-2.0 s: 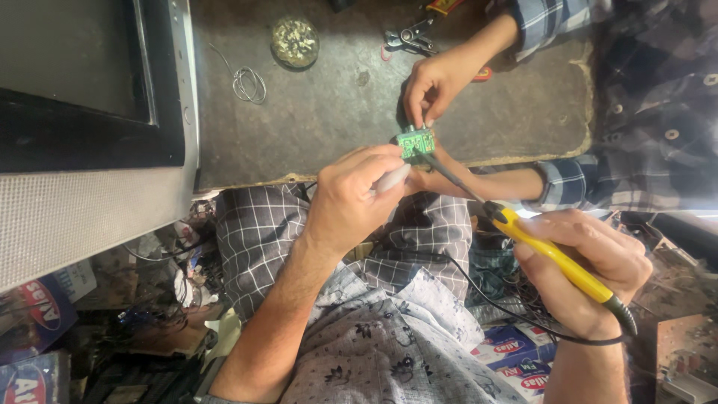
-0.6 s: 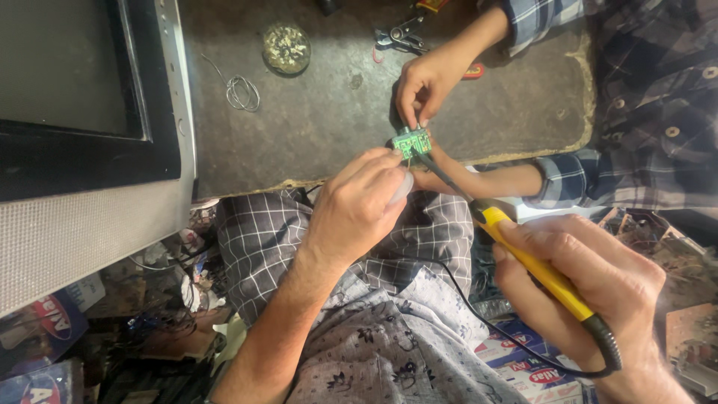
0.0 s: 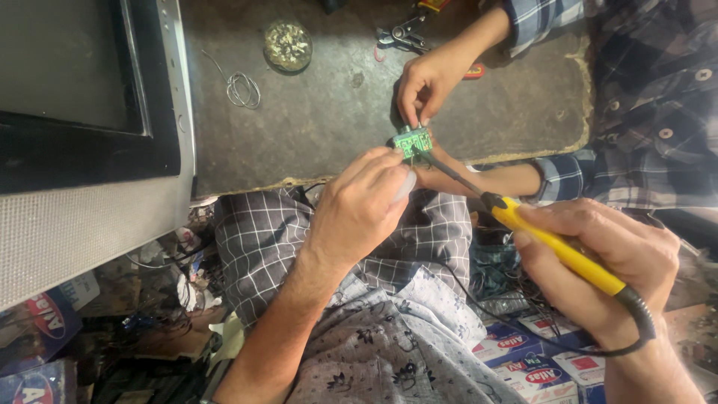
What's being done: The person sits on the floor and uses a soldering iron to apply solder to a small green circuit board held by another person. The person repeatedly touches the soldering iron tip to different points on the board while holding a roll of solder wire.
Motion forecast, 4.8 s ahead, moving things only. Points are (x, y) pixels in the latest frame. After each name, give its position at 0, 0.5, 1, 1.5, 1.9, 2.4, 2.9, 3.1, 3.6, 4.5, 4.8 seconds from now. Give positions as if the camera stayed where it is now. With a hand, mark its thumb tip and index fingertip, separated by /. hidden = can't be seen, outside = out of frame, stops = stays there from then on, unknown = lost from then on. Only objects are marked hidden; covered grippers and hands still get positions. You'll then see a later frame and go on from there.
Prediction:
yellow soldering iron: (523, 224) (524, 225) (524, 217) (519, 215) (527, 217) (545, 309) (571, 251) (555, 238) (521, 224) (511, 216) (515, 208)
small white roll of solder wire: (405, 185) (403, 186) (401, 185) (401, 185) (391, 185) (382, 190) (372, 196) (404, 186) stops
left hand: (403, 193)/(403, 173) (402, 188)/(403, 171) (400, 187)/(400, 169) (396, 189)/(394, 171) (384, 191)/(383, 178) (142, 372)/(127, 369) (366, 201)/(355, 197) (408, 179)/(398, 175) (408, 170)/(400, 167) (408, 174)/(396, 173) (408, 174)/(396, 172)
right hand: (531, 238)/(528, 212) (532, 234)/(535, 216) (537, 222)/(537, 208) (538, 222)/(532, 209) (545, 224)/(541, 211) (571, 325)/(564, 298) (586, 268)/(603, 250) (569, 247)/(581, 233) (533, 229)/(539, 217) (529, 225)/(527, 213) (537, 221)/(529, 207)

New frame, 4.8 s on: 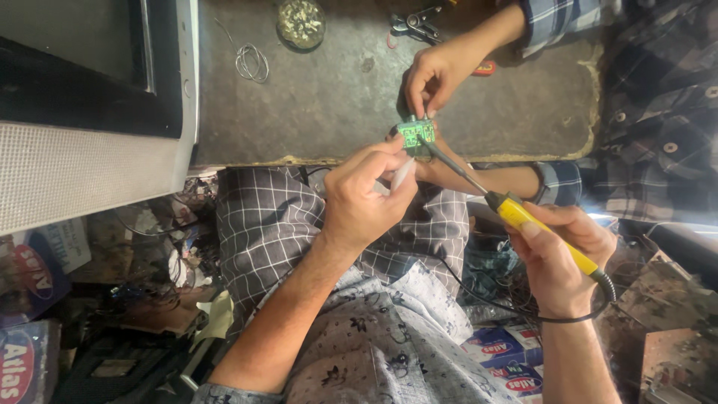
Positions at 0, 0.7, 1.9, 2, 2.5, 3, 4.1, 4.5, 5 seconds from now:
yellow soldering iron: (513, 212) (507, 221) (520, 223) (519, 223) (522, 223) (544, 192) (525, 213) (516, 222) (525, 218)
right hand: (533, 227)/(526, 212) (526, 232)/(528, 217) (526, 230)/(537, 216) (526, 231)/(535, 215) (530, 233)/(536, 214) (569, 200)/(562, 191) (535, 219)/(544, 205) (520, 230)/(533, 215) (544, 231)/(553, 216)

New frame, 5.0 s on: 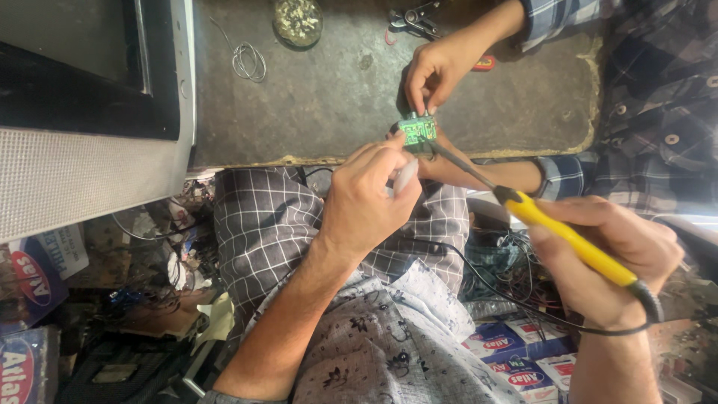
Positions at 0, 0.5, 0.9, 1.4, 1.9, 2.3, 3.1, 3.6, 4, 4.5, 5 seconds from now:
yellow soldering iron: (528, 211) (534, 212) (525, 210) (529, 202) (528, 205) (523, 203) (549, 289) (528, 192) (400, 96) (375, 91) (539, 204)
small white roll of solder wire: (405, 176) (405, 171) (405, 173) (404, 173) (405, 174) (403, 173) (320, 159) (266, 149) (274, 54) (274, 53) (331, 142)
left hand: (411, 168)/(402, 162) (412, 162)/(402, 159) (410, 164)/(401, 161) (411, 163)/(401, 163) (411, 164)/(399, 161) (400, 171)/(393, 163) (115, 403)/(101, 399) (274, 161)/(266, 148) (282, 39)/(246, 29) (287, 47)/(255, 39) (345, 137)/(333, 134)
right hand: (547, 224)/(557, 209) (551, 222)/(557, 213) (540, 216)/(548, 213) (550, 211)/(547, 206) (545, 212)/(543, 206) (543, 212)/(536, 205) (580, 305)/(577, 291) (540, 213)/(562, 195) (409, 116)/(422, 102) (384, 104)/(388, 86) (549, 218)/(567, 207)

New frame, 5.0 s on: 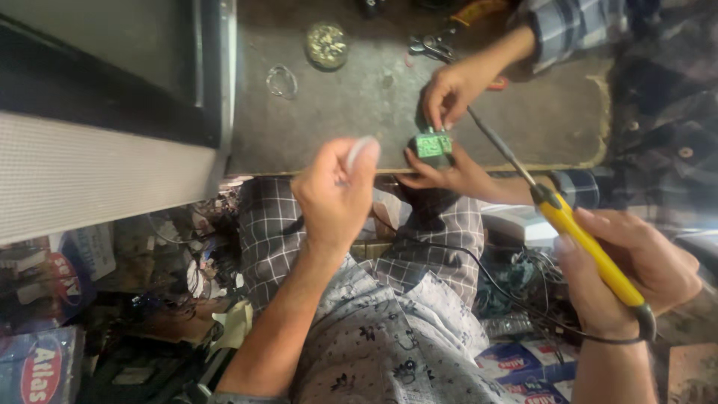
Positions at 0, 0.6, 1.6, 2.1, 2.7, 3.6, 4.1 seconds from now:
yellow soldering iron: (556, 213) (534, 239) (519, 225) (516, 222) (512, 225) (527, 232) (517, 230)
small white roll of solder wire: (358, 154) (412, 185) (412, 182) stops
left hand: (371, 149)/(359, 146) (423, 175)/(411, 172) (420, 171)/(407, 171) stops
right hand: (567, 227)/(583, 217) (546, 247)/(555, 240) (533, 232)/(539, 223) (537, 234)/(534, 225) (531, 238)/(529, 229) (542, 243)/(547, 237) (533, 238)/(537, 233)

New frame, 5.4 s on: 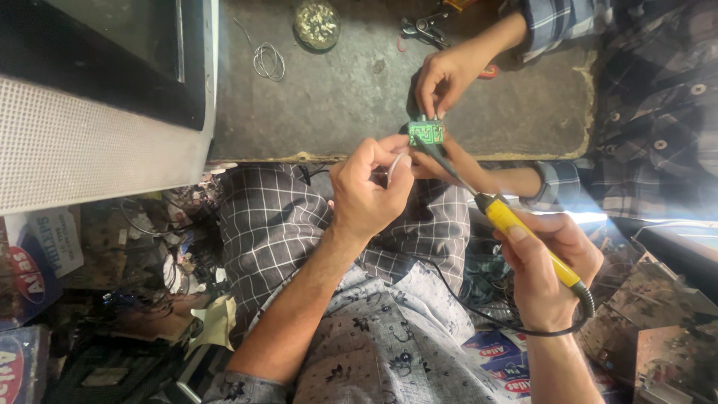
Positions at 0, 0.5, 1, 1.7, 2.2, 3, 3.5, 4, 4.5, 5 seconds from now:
yellow soldering iron: (501, 217) (513, 255) (543, 289) (510, 242) (493, 234) (499, 230) (505, 228) (513, 231) (506, 230) (497, 232)
small white roll of solder wire: (396, 168) (211, 302) (212, 265) (385, 169) (376, 173) (382, 185) (383, 182) (392, 171) (390, 172) (396, 172)
left hand: (393, 165)/(377, 168) (230, 285)/(224, 287) (215, 274)/(209, 259) (389, 167)/(378, 172) (387, 167)/(377, 171) (402, 180)/(388, 182) (402, 171)/(387, 175) (406, 157)/(391, 161) stops
right hand: (519, 223)/(516, 216) (535, 268)/(532, 260) (564, 306)/(576, 290) (524, 253)/(533, 247) (508, 241)/(514, 233) (513, 240)/(514, 233) (524, 238)/(525, 229) (532, 242)/(531, 233) (523, 240)/(524, 230) (513, 241)/(518, 231)

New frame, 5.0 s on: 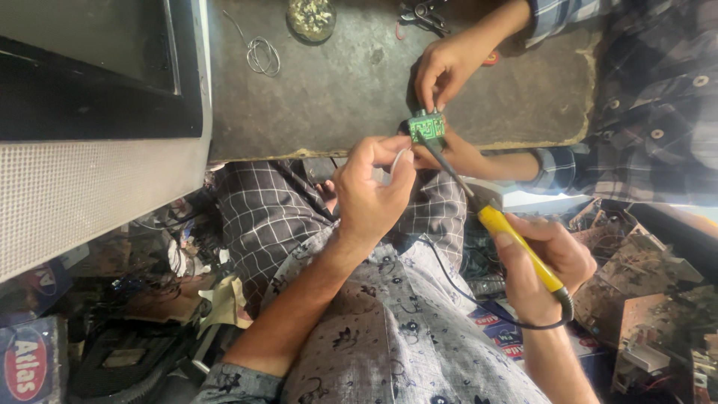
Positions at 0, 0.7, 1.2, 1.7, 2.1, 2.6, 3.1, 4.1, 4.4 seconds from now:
yellow soldering iron: (494, 221) (505, 212) (493, 218) (475, 229) (475, 228) (487, 221) (507, 231) (547, 247) (534, 225)
small white roll of solder wire: (396, 166) (398, 167) (396, 166) (387, 161) (385, 159) (383, 156) (344, 166) (391, 177) (397, 160)
left hand: (408, 153)/(394, 155) (412, 154)/(397, 159) (410, 154)/(398, 155) (399, 156)/(391, 148) (394, 157)/(381, 157) (390, 154)/(375, 155) (355, 169)/(348, 164) (388, 169)/(382, 169) (400, 152)/(391, 155)
right hand: (509, 229)/(513, 220) (521, 223)/(521, 211) (506, 227)/(507, 218) (488, 239)/(492, 231) (486, 238)/(496, 228) (495, 233)/(503, 221) (517, 239)/(524, 226) (560, 257)/(576, 241) (544, 227)/(555, 229)

